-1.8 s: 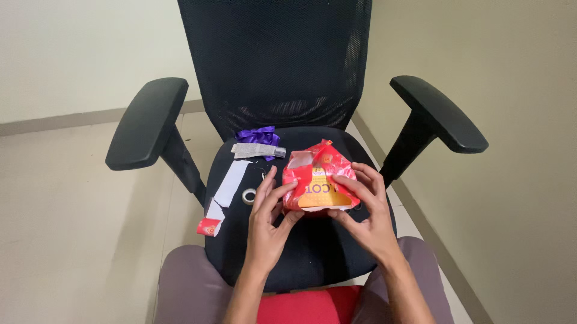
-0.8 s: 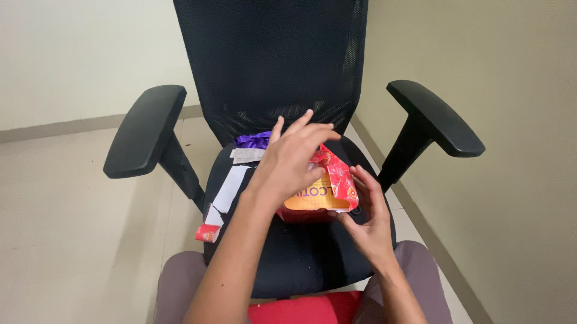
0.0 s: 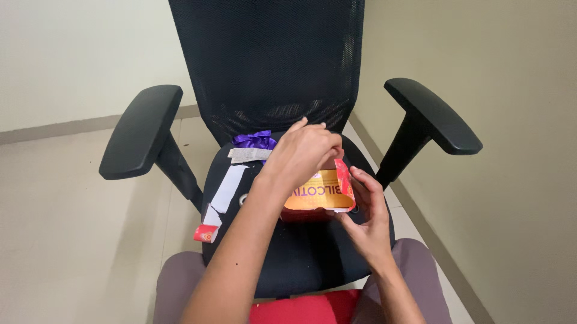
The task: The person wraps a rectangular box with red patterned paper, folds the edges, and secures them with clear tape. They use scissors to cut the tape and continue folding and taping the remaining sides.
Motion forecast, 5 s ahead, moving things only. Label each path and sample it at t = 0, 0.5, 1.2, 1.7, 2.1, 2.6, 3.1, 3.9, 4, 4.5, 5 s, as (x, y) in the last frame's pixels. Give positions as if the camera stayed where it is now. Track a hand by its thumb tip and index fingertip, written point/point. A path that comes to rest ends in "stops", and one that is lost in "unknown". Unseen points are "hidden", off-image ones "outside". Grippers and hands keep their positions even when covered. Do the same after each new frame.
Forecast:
left hand: (336, 154)/(336, 152) (342, 149)/(341, 150) (345, 155)/(343, 155) (345, 156)/(342, 156) (346, 155)/(339, 155) (344, 158)/(341, 153) (266, 158)/(286, 150) (287, 178)/(286, 159) (285, 178)/(286, 158) (290, 178)/(291, 165) (286, 179)/(276, 155)
right hand: (330, 211)/(354, 174) (332, 213)/(341, 181) (331, 212)/(336, 180) (337, 214)/(335, 179) (332, 213)/(334, 179) (327, 216)/(332, 179) (327, 212)/(332, 177) (351, 181)/(339, 169) (350, 173)/(348, 157) (339, 169)/(335, 159) (342, 160)/(340, 158)

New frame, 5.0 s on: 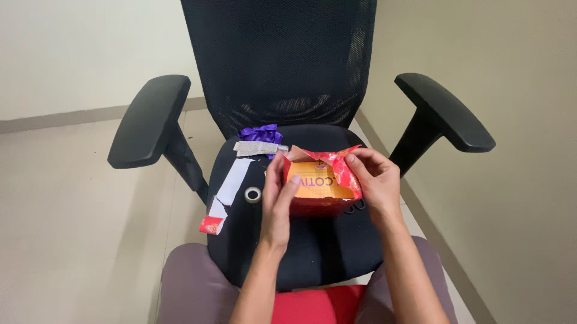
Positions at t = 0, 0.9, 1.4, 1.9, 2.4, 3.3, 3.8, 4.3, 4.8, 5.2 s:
left hand: (294, 175)/(283, 150) (301, 176)/(297, 161) (304, 174)/(301, 159) (303, 173)/(301, 171) (301, 178)/(297, 161) (299, 180)/(294, 163) (300, 171)/(292, 158) (299, 178)/(289, 152) stops
right hand: (350, 156)/(348, 154) (368, 168)/(351, 133) (383, 163)/(359, 177) (379, 153)/(373, 169) (400, 147)/(354, 122) (387, 128)/(328, 158) (380, 137)/(328, 178) (395, 135)/(328, 153) (397, 162)/(365, 129) (341, 208)/(387, 141)

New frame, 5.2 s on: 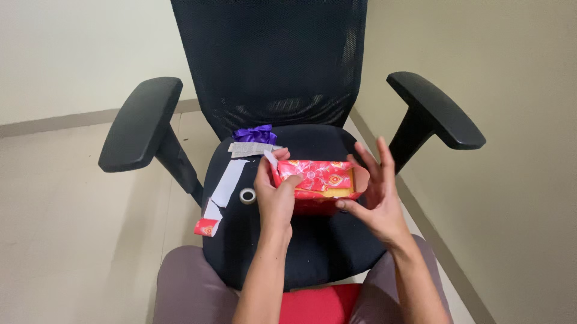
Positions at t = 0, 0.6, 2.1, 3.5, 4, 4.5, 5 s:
left hand: (298, 178)/(286, 151) (289, 175)/(291, 154) (292, 181)/(275, 155) (293, 176)/(283, 156) (295, 172)/(289, 161) (293, 166)/(281, 155) (292, 168)/(290, 159)
right hand: (337, 206)/(381, 139) (333, 187)/(369, 148) (332, 182)/(327, 171) (349, 160)/(353, 147) (329, 167)/(344, 153) (332, 171)/(343, 144) (323, 184)/(334, 165)

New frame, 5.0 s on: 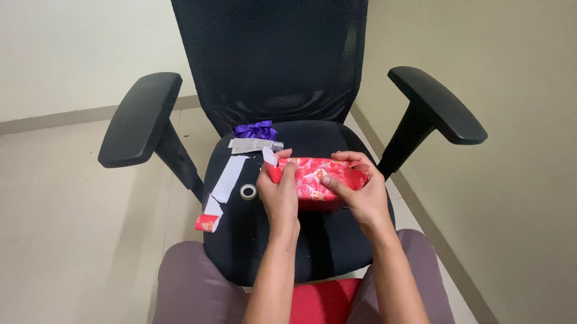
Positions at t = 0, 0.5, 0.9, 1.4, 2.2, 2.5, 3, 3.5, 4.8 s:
box wrapped in red patterned paper: (317, 183) (318, 181) (314, 182) (314, 180) (324, 179) (321, 178) (325, 178) (313, 176) (313, 172)
left hand: (291, 163)/(290, 154) (320, 179)/(296, 154) (308, 172)/(296, 166) (302, 169)/(283, 138) (316, 159)/(317, 136) (311, 160)/(317, 153) (315, 164)/(322, 138) (320, 198)/(320, 163) (316, 203)/(322, 170)
right hand: (323, 179)/(334, 160) (329, 178)/(337, 168) (329, 173)/(335, 172) (329, 172)/(335, 170) (329, 164)/(330, 153) (330, 163)/(339, 136) (337, 168)/(334, 154) (333, 168)/(329, 152) (335, 186)/(326, 153)

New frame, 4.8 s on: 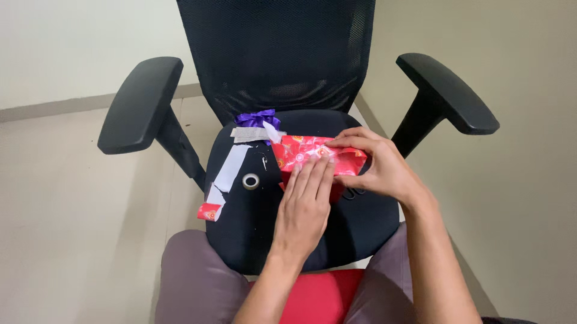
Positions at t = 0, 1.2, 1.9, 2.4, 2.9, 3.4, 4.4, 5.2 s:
box wrapped in red patterned paper: (318, 163) (308, 155) (299, 159) (300, 155) stops
small roll of clear tape: (251, 181) (251, 181) (251, 181) (251, 181) (251, 181) (251, 181) (251, 181) (233, 159)
left hand: (321, 195)/(328, 161) (280, 152)/(254, 135) (277, 181)/(272, 174) (292, 190)/(293, 183) (293, 188)/(291, 185) (293, 193)/(290, 187) (244, 203)/(239, 211) (238, 168)/(234, 164)
right hand: (341, 178)/(332, 144) (333, 179)/(320, 144) (313, 195)/(303, 178) (312, 195)/(303, 180) (306, 207)/(307, 177) (302, 192)/(303, 179) (303, 196)/(305, 187) (303, 196)/(304, 185)

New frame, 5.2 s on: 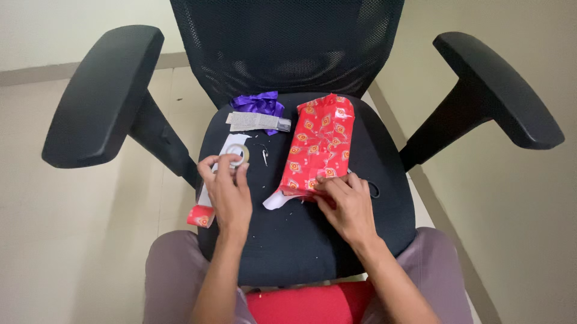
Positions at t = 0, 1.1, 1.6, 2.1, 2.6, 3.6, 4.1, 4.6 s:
small roll of clear tape: (236, 156) (303, 184) (300, 175) (292, 174) (306, 179) (309, 184) stops
left hand: (242, 166)/(238, 160) (309, 198)/(298, 185) (303, 193)/(296, 175) (305, 181)/(296, 181) (302, 184)/(304, 182) (308, 192)/(317, 195) stops
right hand: (318, 200)/(321, 188) (316, 199)/(320, 186) (312, 202)/(311, 189) (316, 196)/(319, 174) (315, 197)/(318, 162) (314, 198)/(310, 166) stops

